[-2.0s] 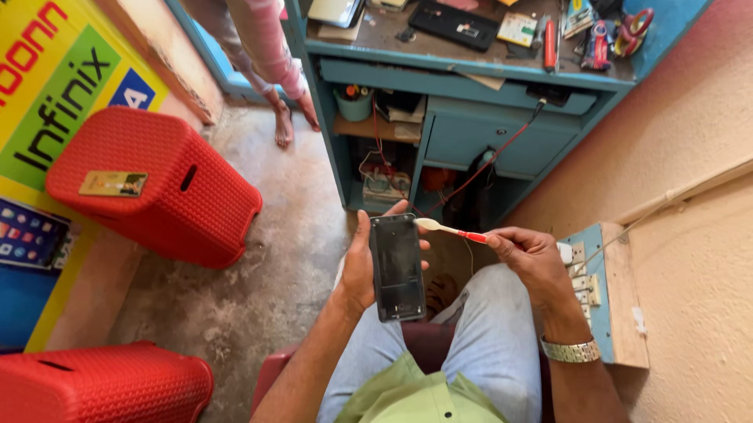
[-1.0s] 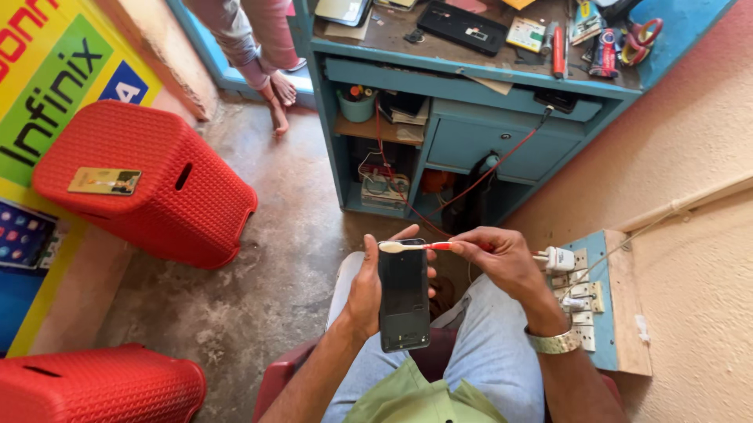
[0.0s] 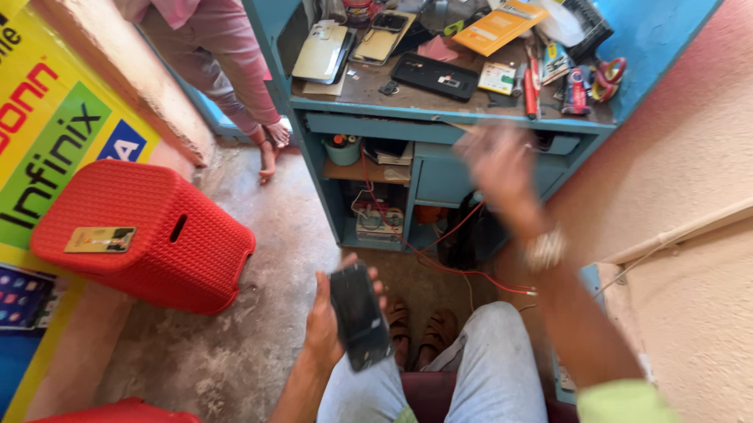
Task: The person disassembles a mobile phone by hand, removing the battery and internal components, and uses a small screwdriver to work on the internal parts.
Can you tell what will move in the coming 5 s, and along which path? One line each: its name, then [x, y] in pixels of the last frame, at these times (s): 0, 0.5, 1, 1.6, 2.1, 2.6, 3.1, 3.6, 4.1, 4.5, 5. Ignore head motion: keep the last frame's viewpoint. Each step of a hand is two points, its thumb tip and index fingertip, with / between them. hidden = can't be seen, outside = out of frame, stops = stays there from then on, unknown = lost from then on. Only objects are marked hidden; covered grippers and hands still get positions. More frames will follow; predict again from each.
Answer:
black phone body: [359, 315] [415, 277] [456, 261] [469, 257] [497, 279] [499, 292] [498, 290] [516, 280] [524, 285] [528, 287] [521, 293]
smartphone with orange case: hidden hidden hidden hidden [392, 225] [373, 279] [392, 315] [414, 351] [445, 177] [477, 159] [481, 138]
left hand: [315, 273]/[354, 256] outside/[60, 410] outside/[168, 415] [254, 358]/[272, 344] [389, 249]/[388, 229] [356, 290]/[356, 267] [391, 277]/[395, 272] [419, 360]/[415, 326] [438, 197]/[432, 163] [469, 169]/[463, 143] [486, 141]/[470, 123]
right hand: [465, 159]/[473, 143] [422, 286]/[410, 286] [461, 267]/[450, 266] [475, 265]/[463, 262] [500, 290]/[486, 283] [503, 303]/[489, 298] [504, 301]/[491, 296] [518, 294]/[507, 290] [527, 297]/[516, 293] [531, 300]/[520, 293] [524, 304]/[512, 303]

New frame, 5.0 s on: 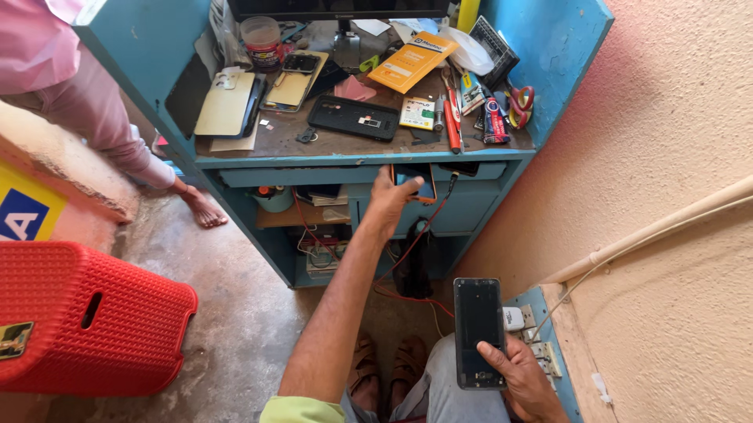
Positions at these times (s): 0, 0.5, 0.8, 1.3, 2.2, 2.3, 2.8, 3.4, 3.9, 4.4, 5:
black phone body: [480, 333] [474, 335] [472, 337] [442, 325] [379, 368] [379, 372] [323, 405] [312, 405] stops
left hand: [420, 182]/[403, 164] [424, 180]/[401, 161] [425, 166]/[398, 157] [408, 275]/[428, 270] [337, 326]/[389, 317] [334, 331]/[386, 321] [276, 364]/[332, 351] [266, 368]/[320, 353] [264, 371]/[324, 362] [259, 368]/[313, 354] [260, 367]/[315, 351]
right hand: [485, 345]/[473, 344] [481, 347]/[470, 344] [477, 348]/[467, 343] [446, 341]/[435, 334] [461, 388]/[445, 387] [460, 390]/[446, 389] [465, 392]/[453, 388] [475, 177]/[472, 180] [473, 112]/[466, 110] [460, 105]/[461, 103] [493, 103]/[492, 102]

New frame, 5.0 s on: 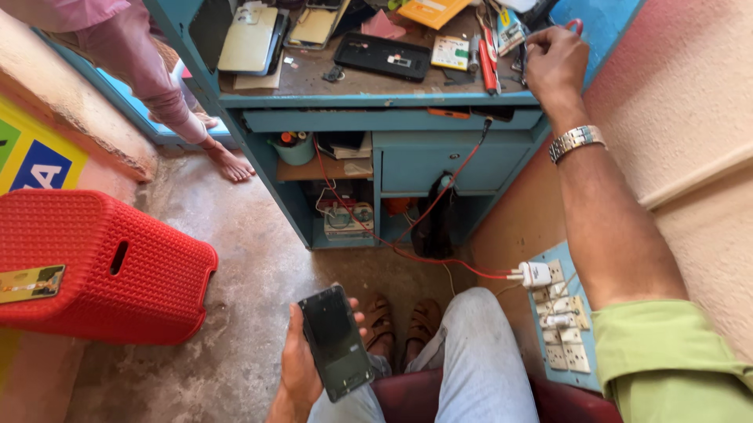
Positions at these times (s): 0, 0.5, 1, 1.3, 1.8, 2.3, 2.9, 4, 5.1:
black phone body: [335, 342] [340, 336] [370, 361] [400, 364] [395, 370] [397, 360] [416, 354] [448, 368] [463, 379]
orange utility knife: [487, 67] [487, 67] [487, 67] [487, 67] [487, 67] [491, 58] [578, 98] [521, 331] [505, 358]
left hand: [289, 305]/[340, 293] [295, 299]/[344, 285] [321, 323]/[373, 311] [349, 321]/[404, 311] [355, 327]/[399, 314] [358, 320]/[398, 306] [381, 316]/[410, 295] [435, 337]/[438, 326] [462, 357]/[453, 341]
right hand: [531, 42]/[530, 41] [503, 164]/[495, 160] [451, 339]/[447, 327] [467, 317]/[461, 305] [532, 154]/[526, 158] [487, 71]/[511, 79] [587, 118]/[579, 121] [554, 355]/[538, 350] [502, 339]/[485, 341]

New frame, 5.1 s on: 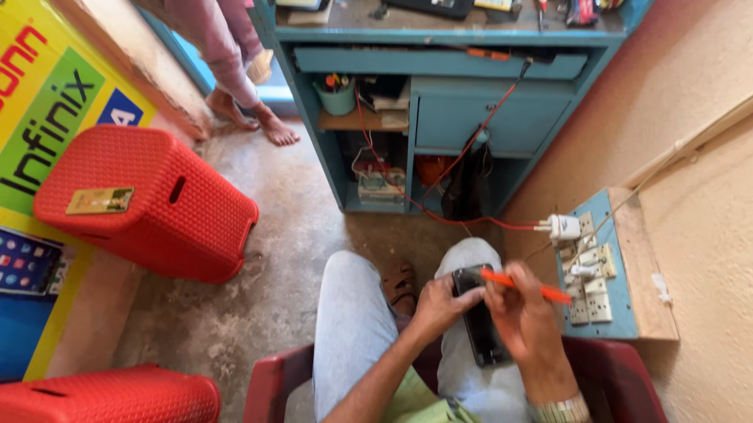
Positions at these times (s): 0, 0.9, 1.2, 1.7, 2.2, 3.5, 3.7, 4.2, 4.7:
black phone body: [481, 315] [492, 321] [497, 321] [493, 321] [490, 322] [493, 328] [491, 322] [483, 317] [483, 317]
orange utility knife: [525, 286] [541, 321] [549, 313] [536, 316] [520, 324] [544, 328] [535, 329] [472, 287] [469, 290]
left hand: [482, 293]/[475, 282] [475, 289]/[468, 298] [474, 288]/[466, 299] [471, 295]/[465, 304] [472, 301]/[470, 304] [470, 296]/[459, 307] [460, 285]/[450, 288] [421, 273]/[423, 270] [427, 259]/[434, 259]
right hand: [524, 271]/[507, 272] [513, 297]/[504, 281] [520, 289]/[511, 274] [501, 289]/[498, 281] [483, 296]/[481, 283] [504, 297]/[509, 290] [492, 303]/[497, 293] [487, 297]/[478, 287] [479, 306]/[469, 290]

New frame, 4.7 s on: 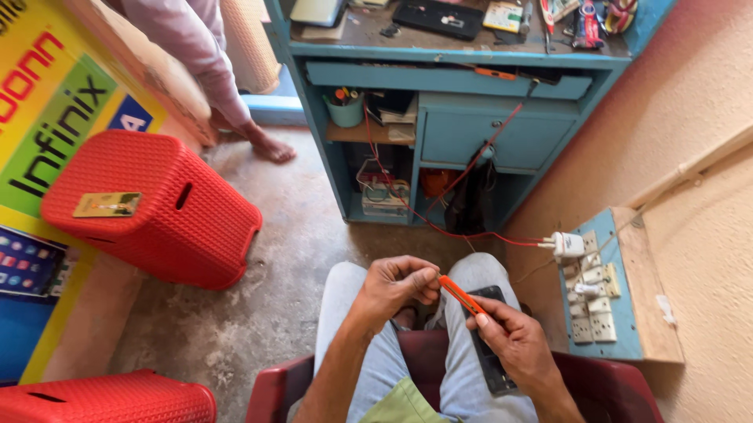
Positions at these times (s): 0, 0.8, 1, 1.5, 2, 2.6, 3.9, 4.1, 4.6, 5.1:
black phone body: [493, 340] [493, 340] [493, 340] [493, 340] [483, 315] [484, 305] [482, 300] [484, 299] [480, 297] [477, 309]
orange utility knife: [469, 304] [502, 310] [501, 311] [506, 318] [509, 336] [511, 326] [494, 332] [499, 331] [508, 329] [515, 333]
left hand: [428, 272]/[435, 272] [451, 273]/[453, 280] [451, 278]/[453, 285] [465, 300]/[458, 294] [460, 292]/[458, 289] [462, 295]/[462, 292] [460, 298]/[465, 292] [461, 296]/[465, 291] [466, 281]/[457, 283] [465, 283]/[458, 287]
right hand: [480, 321]/[469, 304] [498, 305]/[490, 294] [509, 310]/[494, 296] [505, 314]/[497, 297] [504, 326]/[502, 307] [501, 316]/[500, 296] [482, 322]/[480, 304] [488, 321]/[487, 303] [494, 317]/[495, 303] [501, 311]/[501, 303]

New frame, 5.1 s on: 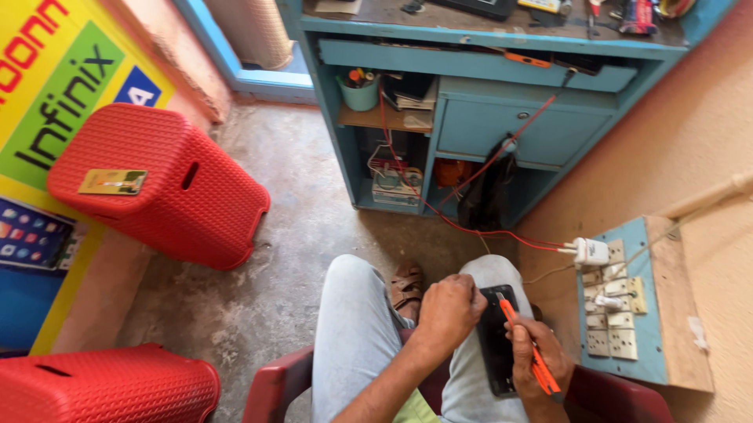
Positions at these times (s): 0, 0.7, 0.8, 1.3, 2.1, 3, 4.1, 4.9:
orange utility knife: [529, 348] [539, 338] [537, 339] [532, 338] [536, 336] [540, 336] [517, 341] [526, 336]
right hand: [516, 323]/[516, 315] [525, 318]/[527, 301] [522, 318]/[523, 301] [518, 318]/[518, 301] [520, 317]/[522, 298] [527, 315]/[529, 299] [505, 321]/[506, 304] [515, 318]/[517, 299]

